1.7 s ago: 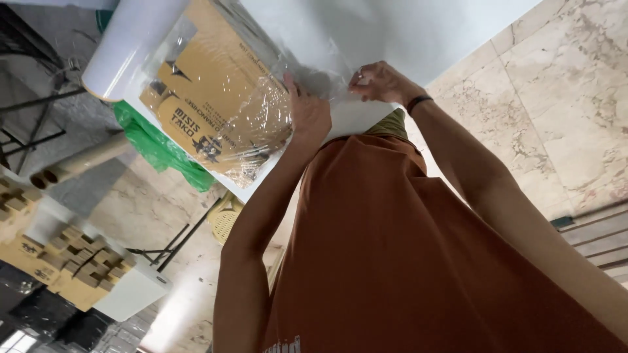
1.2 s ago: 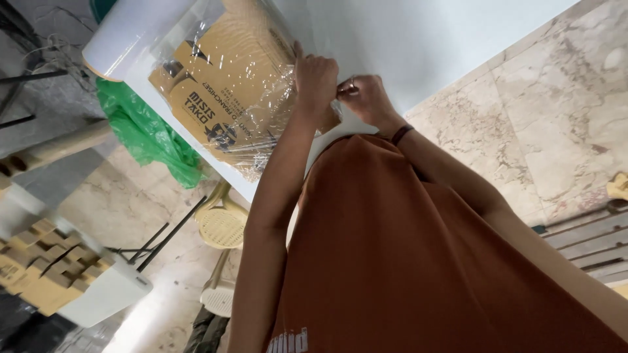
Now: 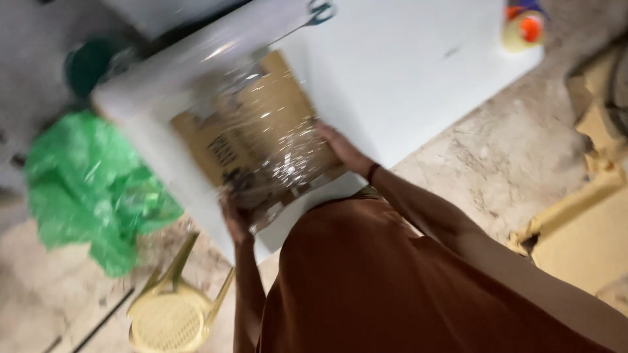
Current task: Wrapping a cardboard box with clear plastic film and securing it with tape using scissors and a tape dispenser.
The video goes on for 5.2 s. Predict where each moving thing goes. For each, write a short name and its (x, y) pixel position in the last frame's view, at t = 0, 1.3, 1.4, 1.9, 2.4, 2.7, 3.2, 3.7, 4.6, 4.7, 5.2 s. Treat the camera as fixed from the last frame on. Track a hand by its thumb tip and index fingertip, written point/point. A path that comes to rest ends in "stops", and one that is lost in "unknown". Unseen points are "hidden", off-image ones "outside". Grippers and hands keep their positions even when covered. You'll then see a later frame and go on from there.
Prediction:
film-wrapped brown cardboard box bundle: (260, 139) (274, 148) stops
roll of clear plastic film: (206, 51) (206, 51) (206, 51) (200, 30) (155, 17) (190, 75) (303, 200) (332, 241) (338, 204) (335, 204) (354, 226)
teal-handled scissors: (312, 18) (320, 16) (338, 29) (388, 37) (388, 37) (388, 37) (388, 37) (388, 37) (383, 37) (382, 38) (425, 127)
left hand: (219, 185)/(227, 182) (158, 165)/(134, 178) (144, 136)/(117, 148) (133, 103)/(129, 116) (82, 82)/(81, 98) (101, 150)/(121, 176) (188, 240)/(201, 259) (246, 277)/(240, 275) (333, 190)/(322, 224) (331, 193)/(324, 223) (341, 219)/(331, 234)
right hand: (309, 118)/(313, 116) (335, 26)/(324, 12) (356, 20)/(349, 16) outside outside (340, 15)/(345, 16) (391, 116)/(394, 127) (394, 179)/(392, 177) (398, 41)/(395, 34) (398, 43)/(398, 39) (446, 124)/(440, 117)

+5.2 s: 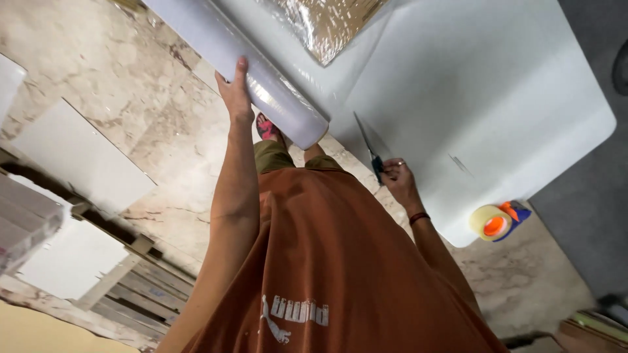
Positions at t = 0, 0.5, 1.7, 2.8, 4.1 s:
roll of clear plastic film: (240, 61) (256, 78) (246, 87) (296, 185) (375, 196)
teal-handled scissors: (372, 154) (352, 155) outside (472, 111) (472, 111)
left hand: (243, 58)/(218, 68) (233, 72)/(230, 61) (232, 97)/(236, 89) (296, 184)/(305, 181) (241, 213)/(227, 199)
right hand: (380, 172)/(385, 164) (348, 178)/(356, 157) outside (356, 232)/(349, 232) (372, 209)/(368, 213)

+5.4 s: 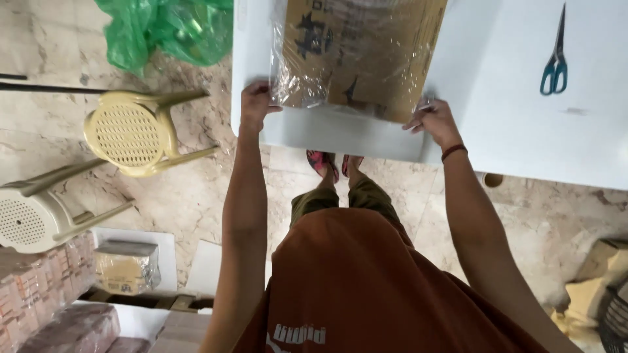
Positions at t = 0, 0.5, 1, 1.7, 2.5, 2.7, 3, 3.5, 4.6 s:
left hand: (272, 90)/(273, 82) (241, 12)/(241, 17) outside outside (271, 59)/(290, 79) (316, 19)/(284, 4) (466, 42)/outside (442, 17)/(445, 24) (411, 104)/(413, 84)
right hand: (415, 111)/(417, 112) (471, 78)/(467, 82) outside outside outside outside (482, 61)/(466, 57) (474, 45)/(457, 40) (450, 116)/(419, 113)

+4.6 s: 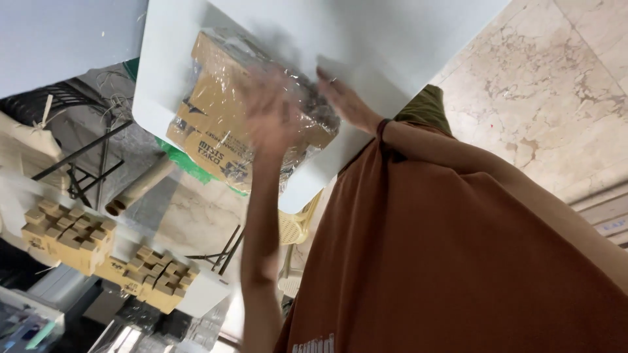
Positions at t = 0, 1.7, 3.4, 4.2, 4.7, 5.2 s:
film-wrapped brown cardboard box bundle: (250, 113) (250, 113) (223, 157) (285, 105) (265, 130) (273, 145)
blue and orange tape dispenser: hidden outside hidden hidden outside (402, 138)
left hand: (289, 108)/(275, 92) (301, 135)/(323, 134) (249, 200)/(266, 204) (294, 185)/(291, 188) (285, 194)/(297, 198) (276, 202)/(277, 188)
right hand: (310, 85)/(312, 89) outside unknown

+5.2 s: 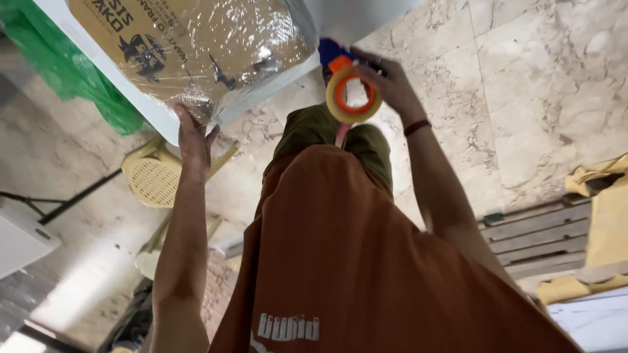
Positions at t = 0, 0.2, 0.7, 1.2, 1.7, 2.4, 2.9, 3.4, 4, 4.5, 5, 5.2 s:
film-wrapped brown cardboard box bundle: (191, 39) (192, 78) outside outside outside outside outside outside outside outside (179, 26) (177, 14)
blue and orange tape dispenser: (349, 84) (331, 132) (297, 173) (257, 160) (233, 157) (121, 208) (83, 189) (184, 227) (157, 185) (34, 86) (7, 70) (63, 25)
left hand: (175, 109)/(180, 103) (176, 111)/(180, 99) (220, 151)/(225, 145) (221, 149)/(216, 152) (212, 121)/(225, 94) (211, 142)/(215, 142) (154, 101)/(160, 101) (185, 198)/(204, 176) (170, 147)/(185, 139) (116, 78)/(119, 68) (110, 69)/(139, 63) (95, 54)/(139, 51)
right hand: (356, 68)/(351, 51) (345, 116)/(347, 98) (315, 162)/(323, 145) (279, 156)/(289, 140) (254, 152)/(267, 136) (147, 193)/(161, 172) (56, 153)/(102, 132) (225, 225)/(218, 206) (193, 182)/(166, 172) (111, 83)/(34, 66) (78, 64)/(29, 40) (145, 24)/(88, 1)

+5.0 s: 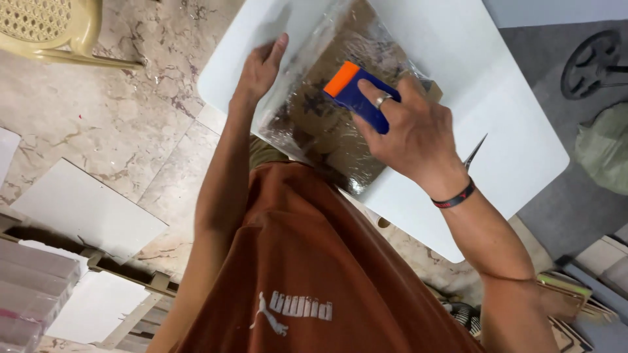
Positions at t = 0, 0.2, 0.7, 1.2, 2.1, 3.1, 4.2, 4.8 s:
film-wrapped brown cardboard box bundle: (343, 103) (362, 118) (343, 131) (380, 140) (380, 140) (353, 125) outside outside
blue and orange tape dispenser: (359, 94) (388, 122) (443, 188) (416, 172) (450, 153) (442, 160) hidden hidden
left hand: (286, 39)/(280, 39) (320, 60)/(302, 54) (332, 107)/(319, 105) (370, 174)/(387, 154) (388, 168)/(391, 157) (313, 89)/(297, 67) outside outside
right hand: (357, 117)/(364, 81) (378, 138)/(386, 107) (436, 198)/(442, 183) (406, 178)/(410, 161) (457, 141)/(455, 144) (417, 127)/(389, 119) outside outside

